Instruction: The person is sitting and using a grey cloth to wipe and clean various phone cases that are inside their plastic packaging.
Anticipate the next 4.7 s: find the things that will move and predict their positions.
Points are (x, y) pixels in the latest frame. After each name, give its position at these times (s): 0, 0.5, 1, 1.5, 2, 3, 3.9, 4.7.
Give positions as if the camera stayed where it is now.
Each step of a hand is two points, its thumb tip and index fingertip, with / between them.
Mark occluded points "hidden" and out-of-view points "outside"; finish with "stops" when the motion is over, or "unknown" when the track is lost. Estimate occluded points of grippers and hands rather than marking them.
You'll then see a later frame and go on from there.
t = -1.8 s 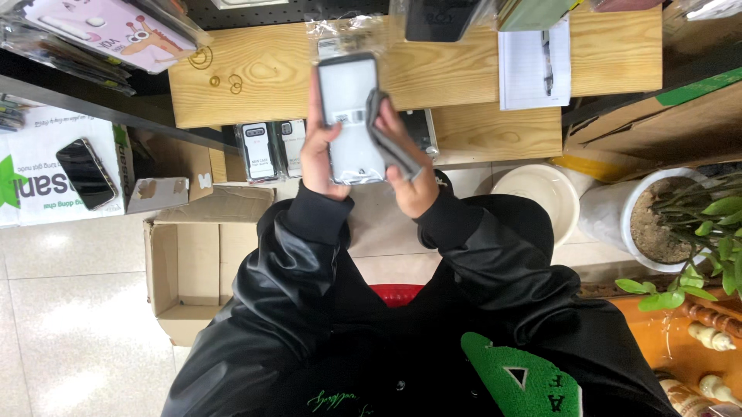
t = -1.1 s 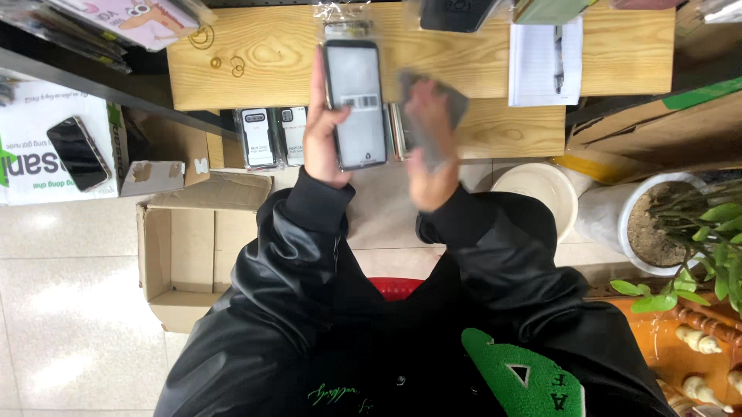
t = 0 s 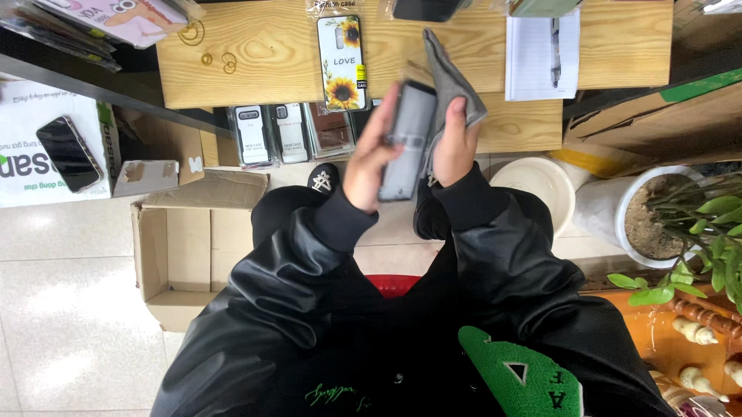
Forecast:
grey cleaning cloth: (449, 90) (349, 176) (411, 112) (430, 99) (453, 86) (444, 92) (406, 121) (433, 106)
bagged white phone case with yellow flowers and green leaves: (407, 139) (338, 98) (398, 155) (349, 115) (382, 96) (381, 99) (375, 144) (395, 127)
left hand: (402, 150)/(396, 88) (320, 102)/(294, 52) (395, 139)/(390, 94) (324, 105)/(315, 79) (385, 118)/(374, 97) (382, 115)/(367, 87) (388, 140)/(404, 139) (399, 130)/(410, 105)
right hand: (460, 101)/(453, 78) (341, 205)/(330, 162) (412, 128)/(410, 71) (456, 84)/(454, 77) (460, 90)/(457, 88) (456, 86)/(450, 84) (400, 153)/(385, 110) (452, 104)/(440, 94)

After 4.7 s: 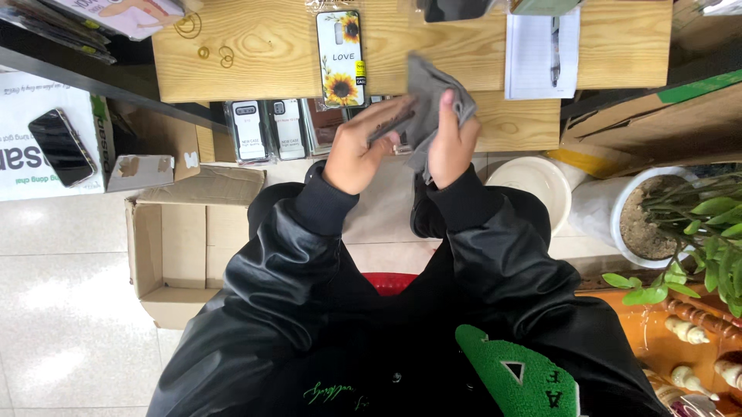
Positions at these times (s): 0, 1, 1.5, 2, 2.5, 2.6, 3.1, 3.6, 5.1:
grey cleaning cloth: (432, 104) (421, 108) (379, 129) (388, 125) (429, 106) (435, 109) (390, 134) (398, 132) (429, 117)
bagged white phone case with yellow flowers and green leaves: (394, 125) (396, 130) (367, 173) (372, 161) (377, 147) (375, 145) hidden hidden (379, 163)
left hand: (398, 127)/(409, 103) (399, 136)/(412, 116) (388, 125)/(396, 119) (381, 133)/(391, 130) (388, 127)/(390, 101) (384, 122)/(391, 93) (386, 136)/(404, 120) (385, 147)/(402, 141) (386, 143)/(390, 98)
right hand: (451, 103)/(439, 92) (423, 90)/(400, 82) (372, 175)/(358, 137) (381, 160)/(364, 128) (450, 102)/(438, 88) (439, 118)/(424, 83) (372, 158)/(354, 128) (382, 156)/(367, 120) (431, 112)/(423, 83)

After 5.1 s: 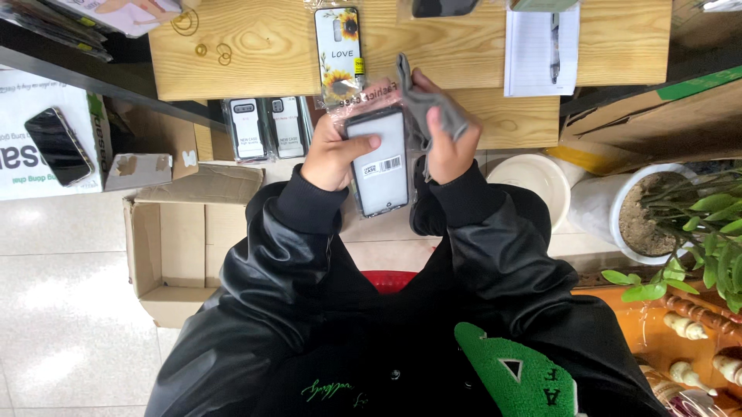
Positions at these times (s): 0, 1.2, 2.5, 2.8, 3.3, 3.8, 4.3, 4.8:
grey cleaning cloth: (428, 114) (422, 96) (408, 123) (423, 118) (388, 119) (417, 93) (406, 119) (409, 104)
bagged white phone case with yellow flowers and green leaves: (378, 160) (394, 153) (374, 178) (373, 173) (378, 156) (389, 161) (359, 131) (320, 86)
left hand: (385, 140)/(389, 94) (392, 141)/(396, 90) (378, 150)/(383, 103) (370, 148)/(377, 98) (372, 136)/(371, 70) (386, 147)/(394, 90) (342, 100)/(348, 67) (287, 61)/(305, 28)
right hand: (430, 108)/(422, 80) (427, 92)/(424, 68) (411, 146)/(388, 123) (433, 120)/(405, 102) (391, 143)/(383, 101) (417, 92)/(405, 90) (381, 122)/(377, 110) (394, 130)/(385, 99)

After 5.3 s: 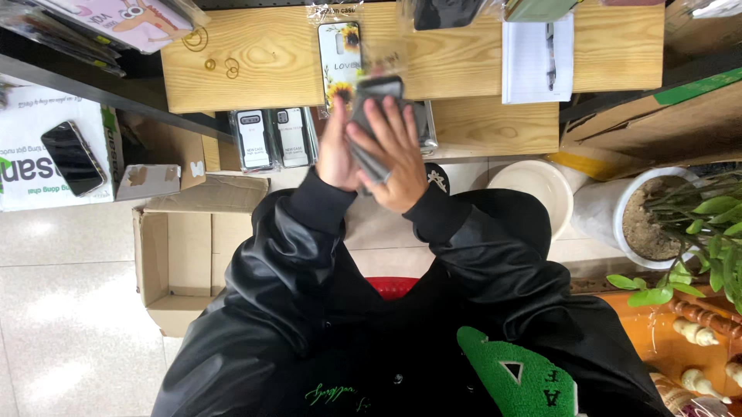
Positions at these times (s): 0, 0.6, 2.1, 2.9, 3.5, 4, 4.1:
grey cleaning cloth: (371, 136) (435, 89) (447, 93) (394, 132) (429, 115) (396, 121) (398, 120)
bagged white phone case with yellow flowers and green leaves: (378, 122) (407, 168) (397, 153) (398, 149) (399, 145) (385, 162) (386, 163)
left hand: (334, 99)/(387, 84) (403, 137)/(426, 122) (381, 153)/(397, 109) (383, 143)/(395, 141) (383, 156)/(422, 130) (380, 156)/(389, 89) (383, 155)/(394, 94)
right hand: (359, 170)/(354, 124) (450, 88)/(427, 79) (460, 95)/(462, 78) (386, 178)/(368, 131) (438, 103)/(415, 88) (399, 150)/(399, 109) (398, 143)/(401, 99)

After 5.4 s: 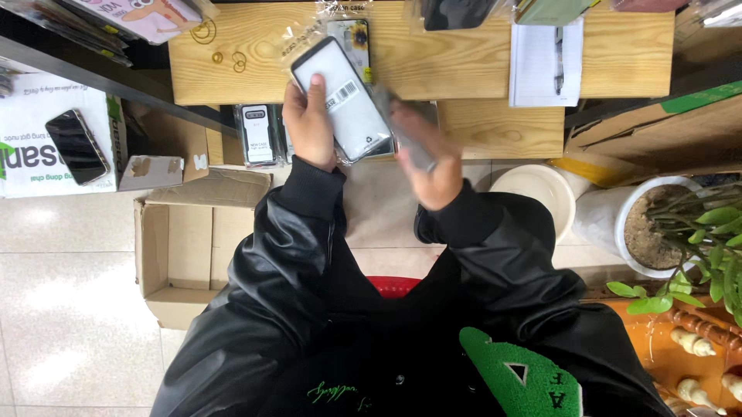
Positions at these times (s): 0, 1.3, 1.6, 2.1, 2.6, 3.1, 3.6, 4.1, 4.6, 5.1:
grey cleaning cloth: (406, 130) (368, 151) (399, 128) (439, 105) (378, 168) (440, 104) (387, 134) (441, 111) (443, 103) (442, 105)
bagged white phone case with yellow flowers and green leaves: (341, 98) (353, 96) (401, 118) (403, 132) (355, 98) (382, 123) (343, 88) (401, 120) (370, 126) (364, 133)
left hand: (315, 78)/(318, 78) (312, 87)/(376, 83) (370, 116)/(411, 90) (401, 115)/(405, 91) (348, 94)/(342, 71) (374, 117)/(358, 71) (336, 95)/(315, 68) (392, 128)/(380, 87) (353, 122)/(359, 91) (348, 119)/(359, 104)
right hand: (399, 145)/(398, 116) (344, 180)/(341, 145) (385, 144)/(388, 108) (445, 104)/(439, 85) (381, 193)/(365, 150) (461, 104)/(461, 93) (387, 152)/(378, 121) (428, 129)/(442, 79) (465, 92)/(468, 92) (469, 91)/(466, 91)

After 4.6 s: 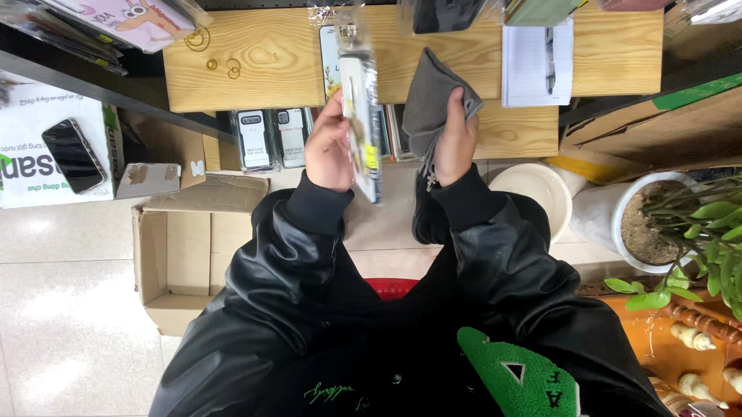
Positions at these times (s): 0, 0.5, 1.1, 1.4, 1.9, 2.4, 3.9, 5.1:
grey cleaning cloth: (435, 102) (434, 104) (446, 98) (445, 97) (447, 98) (463, 91) (506, 79) (421, 107)
bagged white phone case with yellow flowers and green leaves: (362, 125) (356, 132) (354, 97) (344, 63) stops
black phone case in white-edged box: (411, 125) (411, 125) (411, 125) (411, 125) (411, 125) (411, 125) (427, 148) (391, 148)
left hand: (345, 122)/(351, 91) (341, 120)/(351, 104) (349, 94)/(341, 87) (326, 53)/(324, 47) (332, 63)/(299, 39) (332, 110)/(347, 60) (420, 171)/(408, 169) (381, 134)/(401, 103)
right hand: (457, 90)/(459, 90) (460, 89)/(458, 89) (470, 79)/(471, 87) (471, 83)/(464, 85) (472, 83)/(461, 77) (494, 74)/(495, 79) (541, 60)/(528, 68) (416, 156)/(439, 100)

